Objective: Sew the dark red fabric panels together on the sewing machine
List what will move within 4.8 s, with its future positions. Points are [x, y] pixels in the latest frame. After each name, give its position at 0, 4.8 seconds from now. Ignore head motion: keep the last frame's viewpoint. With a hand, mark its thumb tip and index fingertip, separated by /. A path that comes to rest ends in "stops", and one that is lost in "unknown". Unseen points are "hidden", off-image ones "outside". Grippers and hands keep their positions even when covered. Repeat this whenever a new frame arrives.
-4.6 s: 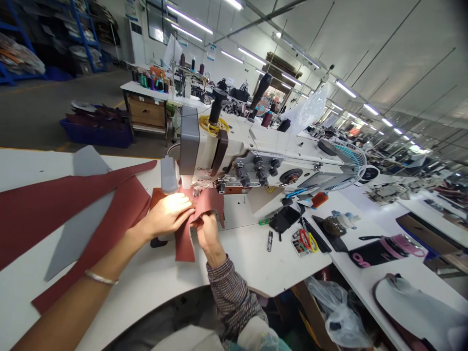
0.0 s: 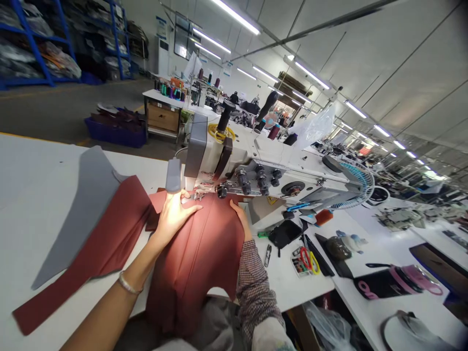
dark red fabric panel: [199, 258] [198, 212]
left hand: [201, 206]/[188, 199] [191, 212]/[192, 214]

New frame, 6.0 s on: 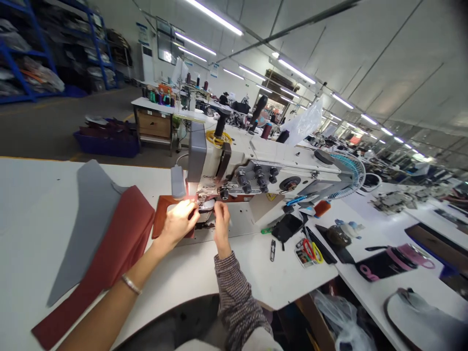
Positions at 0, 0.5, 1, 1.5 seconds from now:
dark red fabric panel: [189, 207] [182, 214] stops
dark red fabric panel with grey backing: [110, 244] [124, 240] [157, 256] [222, 289]
left hand: [197, 208]/[199, 210] [151, 180]/[145, 177] unknown
right hand: [217, 206]/[215, 208] [216, 194]/[216, 197] [192, 249]/[184, 250] [255, 233]/[248, 230]

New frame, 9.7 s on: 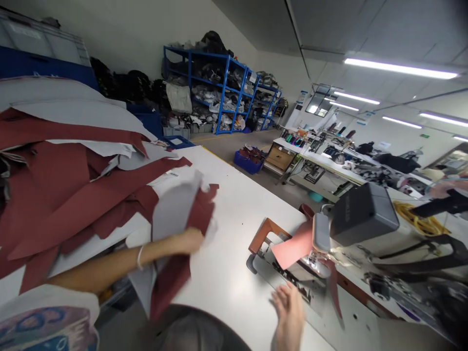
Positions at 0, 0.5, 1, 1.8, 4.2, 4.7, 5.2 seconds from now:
dark red fabric panel with grey backing: [294, 248] [294, 248] [294, 248] [294, 248] hidden hidden [287, 239]
curved dark red fabric panel with grey backing: [196, 294] [233, 348] outside [252, 335] [252, 314] stops
right hand: [292, 283]/[287, 280] [273, 330]/[272, 320] [309, 328]/[312, 313] [321, 281]/[318, 279] [312, 280]/[316, 270] [313, 282]/[316, 271] [329, 323]/[316, 335]

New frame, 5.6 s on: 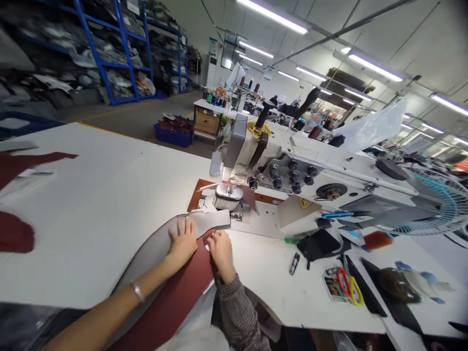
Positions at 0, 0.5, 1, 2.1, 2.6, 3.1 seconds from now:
curved dark red fabric panel with grey backing: [172, 288] [188, 340] [249, 325] [215, 244] stops
left hand: [190, 240]/[193, 224] [200, 236]/[212, 225] [227, 220]/[234, 208] [210, 204]/[225, 200] stops
right hand: [211, 239]/[208, 241] [215, 238]/[228, 213] [249, 223]/[245, 223] [227, 195]/[233, 201] unknown

